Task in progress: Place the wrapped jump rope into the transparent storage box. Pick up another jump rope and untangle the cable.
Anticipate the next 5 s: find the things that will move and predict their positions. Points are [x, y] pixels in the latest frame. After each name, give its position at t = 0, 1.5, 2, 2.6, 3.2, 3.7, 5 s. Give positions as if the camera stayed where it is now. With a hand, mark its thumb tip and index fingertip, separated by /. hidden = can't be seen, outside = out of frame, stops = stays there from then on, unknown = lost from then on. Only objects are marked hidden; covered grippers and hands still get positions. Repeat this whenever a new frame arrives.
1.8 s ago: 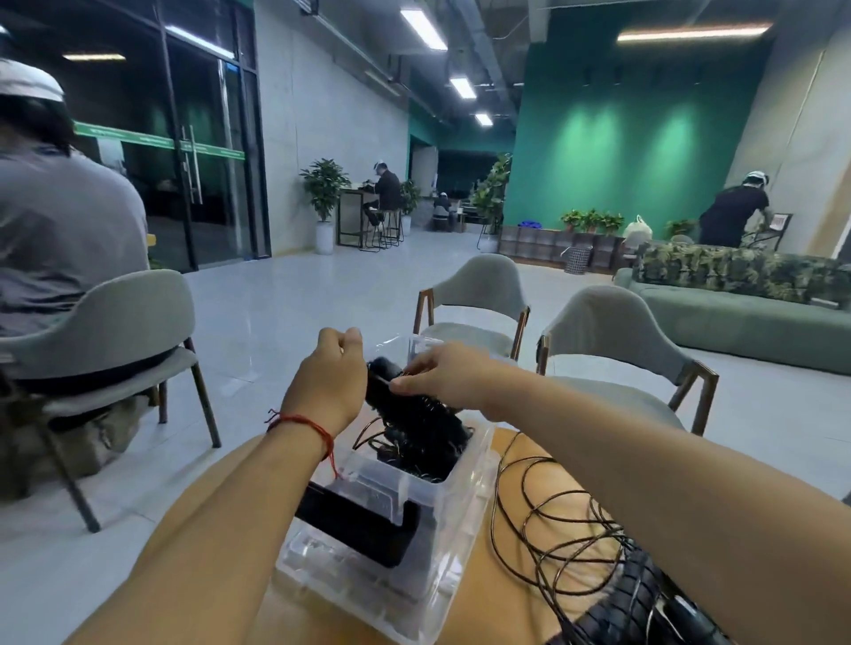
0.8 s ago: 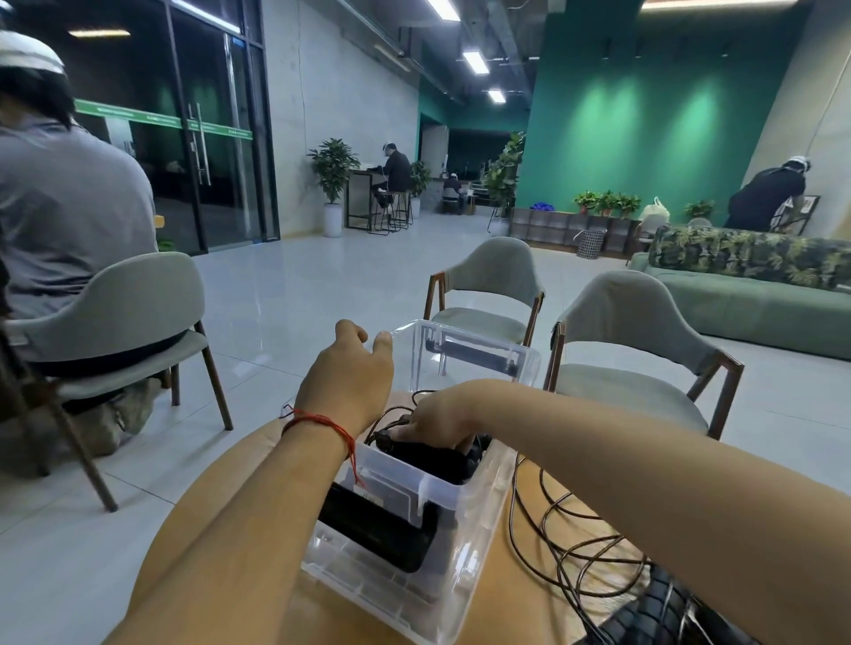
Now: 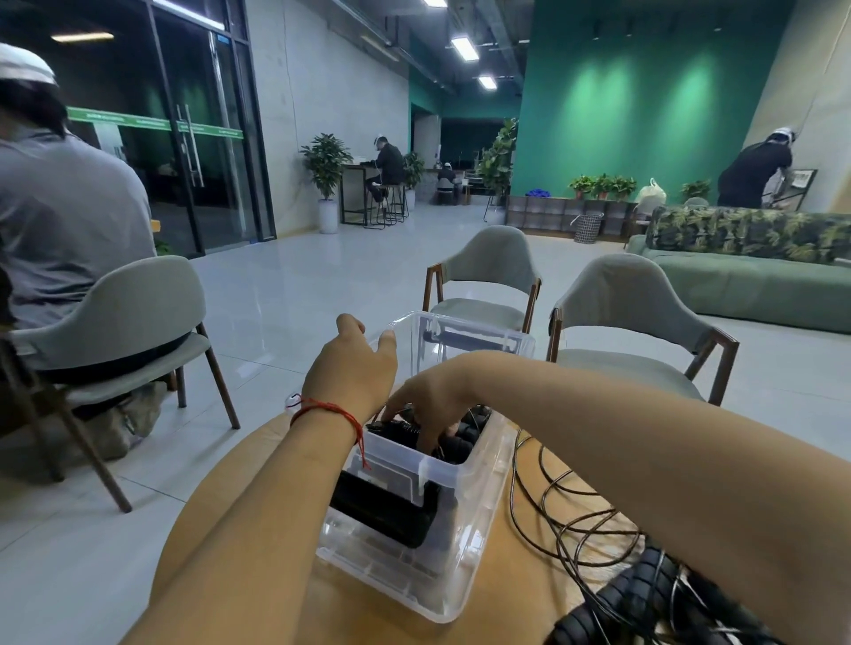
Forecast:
wrapped black jump rope bundle: [423, 436] [425, 435] [424, 436] [446, 436] [450, 430] [449, 433] [471, 460]
left hand: [382, 327]/[359, 323] [387, 339]/[370, 329] [376, 345]/[372, 331] [373, 421]/[434, 425] [400, 440]/[432, 426] [443, 412]/[461, 397] [689, 485]/[682, 458]
right hand: [422, 450]/[387, 415] [439, 415]/[415, 410] [434, 399]/[413, 394] [493, 382]/[472, 376] [510, 377]/[485, 364] [619, 381]/[587, 367] outside

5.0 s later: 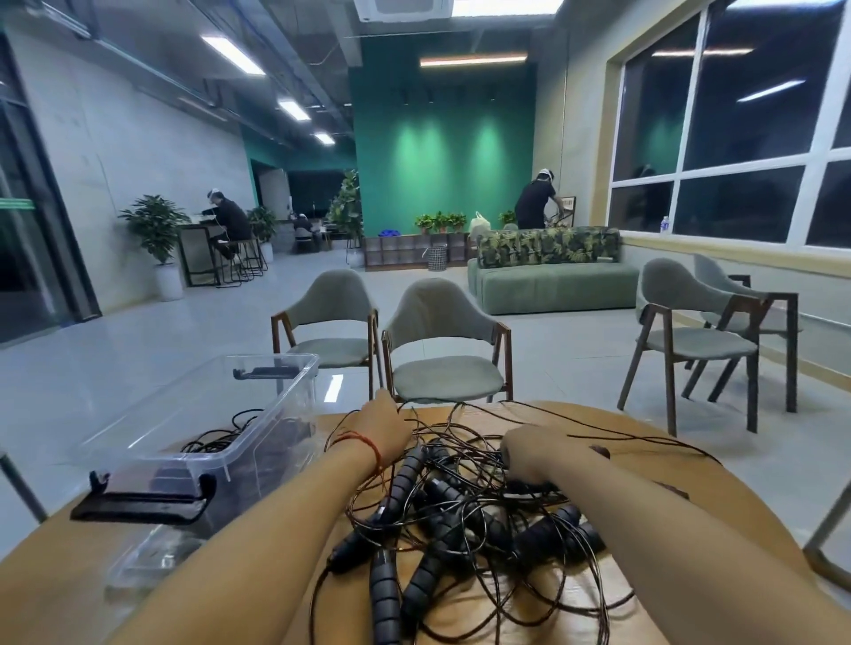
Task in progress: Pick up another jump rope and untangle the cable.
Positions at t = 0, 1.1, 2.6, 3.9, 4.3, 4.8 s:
black jump rope with ribbed foam handles: [386, 572] [360, 566] [373, 439] [384, 448] [377, 430] [370, 453]
left hand: [400, 425]/[398, 410] [383, 423]/[386, 422] [388, 314]/[397, 339] [416, 353]/[419, 357] [387, 380]/[392, 415] [415, 420]/[419, 441]
right hand: [514, 472]/[514, 467] [567, 434]/[561, 408] [450, 242]/[437, 250] [411, 245]/[402, 255] [451, 220]/[441, 228] [433, 260]/[425, 272]

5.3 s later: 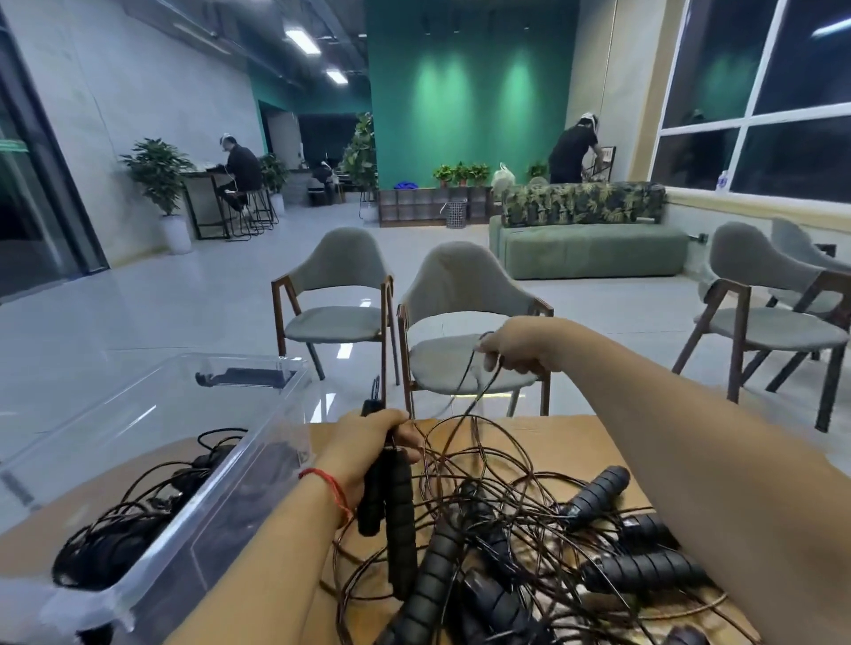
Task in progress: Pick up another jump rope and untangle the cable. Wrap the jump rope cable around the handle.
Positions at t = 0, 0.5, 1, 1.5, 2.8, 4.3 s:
black jump rope with ribbed foam handles: [388, 495] [393, 468] [382, 480] [379, 485] [394, 467] [450, 426]
left hand: [411, 416]/[415, 423] [397, 392]/[396, 395] [391, 396]/[388, 398] [389, 400]/[385, 402] [391, 391]/[388, 393] [412, 409]/[437, 422]
right hand: [484, 342]/[496, 373] [496, 416]/[512, 427] [427, 480]/[452, 462] [427, 494]/[442, 483] [475, 376]/[474, 374] [453, 406]/[451, 405]

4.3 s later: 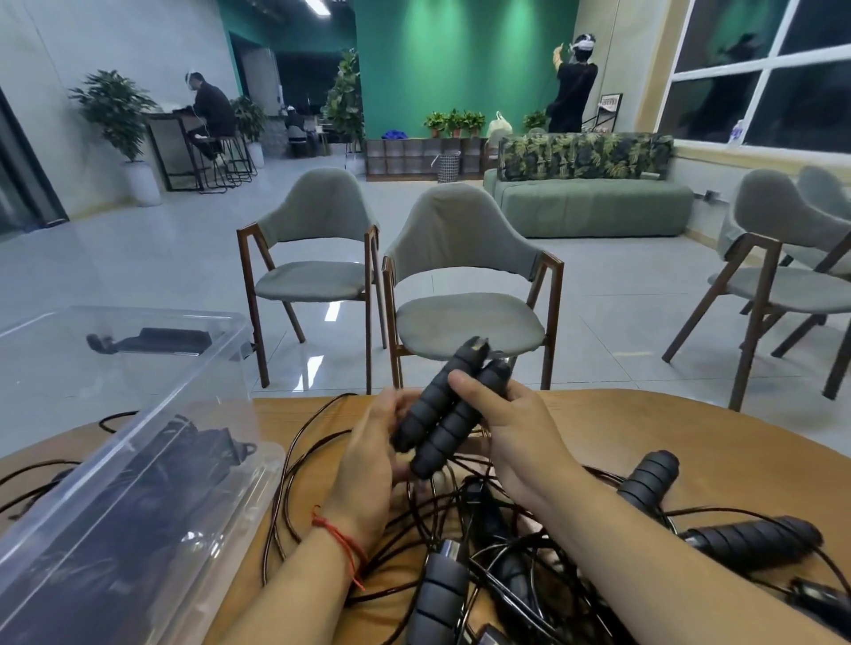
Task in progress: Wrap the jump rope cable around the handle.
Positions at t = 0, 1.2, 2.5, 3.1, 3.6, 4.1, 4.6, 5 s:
black jump rope with ribbed foam handles: [451, 407] [464, 399] [366, 402] [370, 417] [342, 409] [338, 412] [345, 405] [401, 405]
left hand: [397, 385]/[432, 400] [462, 452]/[434, 364] [412, 415]/[397, 405] [396, 410]/[432, 397] [361, 379]/[363, 379] [324, 380]/[362, 390] [330, 382]/[363, 379] [415, 391]/[405, 359]
right hand: [455, 380]/[451, 378] [454, 380]/[455, 372] [462, 373]/[466, 413] [419, 410]/[418, 434] [467, 408]/[497, 424] [480, 411]/[498, 431] [479, 398]/[495, 420] [447, 415]/[481, 423]

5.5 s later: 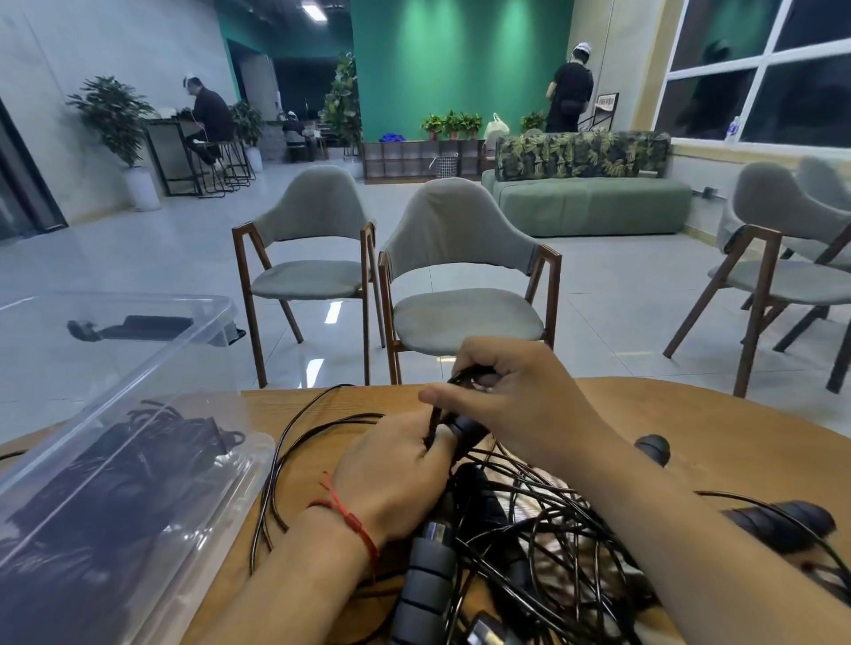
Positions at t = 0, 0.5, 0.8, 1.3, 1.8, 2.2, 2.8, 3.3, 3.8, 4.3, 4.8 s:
black jump rope with ribbed foam handles: [455, 432] [492, 455] [477, 427] [387, 392] [360, 390] [378, 390] [437, 425] [495, 457] [455, 412] [393, 385] [395, 387]
left hand: [453, 419]/[453, 445] [464, 438]/[476, 389] [438, 425]/[469, 389] [363, 373]/[399, 382] [326, 372]/[359, 379] [360, 393]/[367, 380] [451, 424]/[451, 396] [481, 465]/[482, 385] [407, 405]/[443, 382] [368, 385]/[408, 390] [365, 377]/[404, 396]
right hand: [422, 394]/[459, 398] [480, 389]/[484, 384] [482, 401]/[475, 401] [421, 411]/[433, 441] [413, 431]/[451, 457] [415, 424]/[434, 438] [432, 389]/[449, 410] [465, 412]/[490, 407] [485, 379]/[462, 379] [431, 398]/[427, 400] [422, 407]/[436, 431]

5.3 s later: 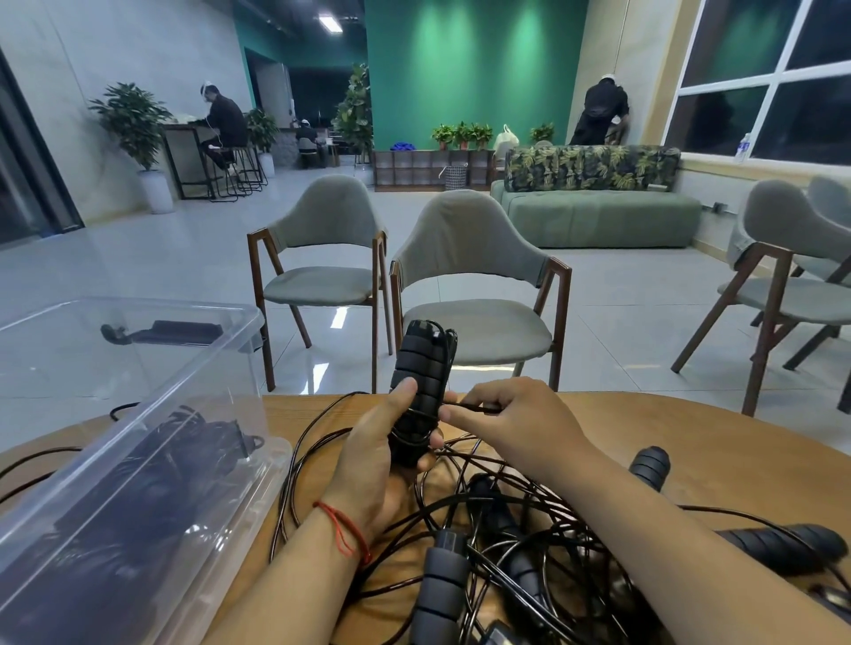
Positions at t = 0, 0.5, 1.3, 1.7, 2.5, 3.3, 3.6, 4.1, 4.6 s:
black jump rope with ribbed foam handles: [419, 391] [359, 373] [411, 395] [460, 430] [472, 421] [394, 381] [416, 387] [432, 401] [495, 457]
left hand: [412, 380]/[445, 391] [378, 369]/[365, 363] [427, 411]/[396, 352] [472, 432]/[466, 407] [451, 436]/[459, 388] [408, 382]/[383, 366] [428, 388]/[396, 346] [450, 407]/[411, 357] [493, 462]/[485, 396]
right hand: [446, 406]/[462, 424] [467, 404]/[506, 427] [436, 422]/[454, 425] [456, 389]/[466, 383] [495, 403]/[475, 395] [446, 406]/[450, 409] [457, 395]/[455, 398] [443, 410]/[456, 420] [482, 409]/[494, 399]

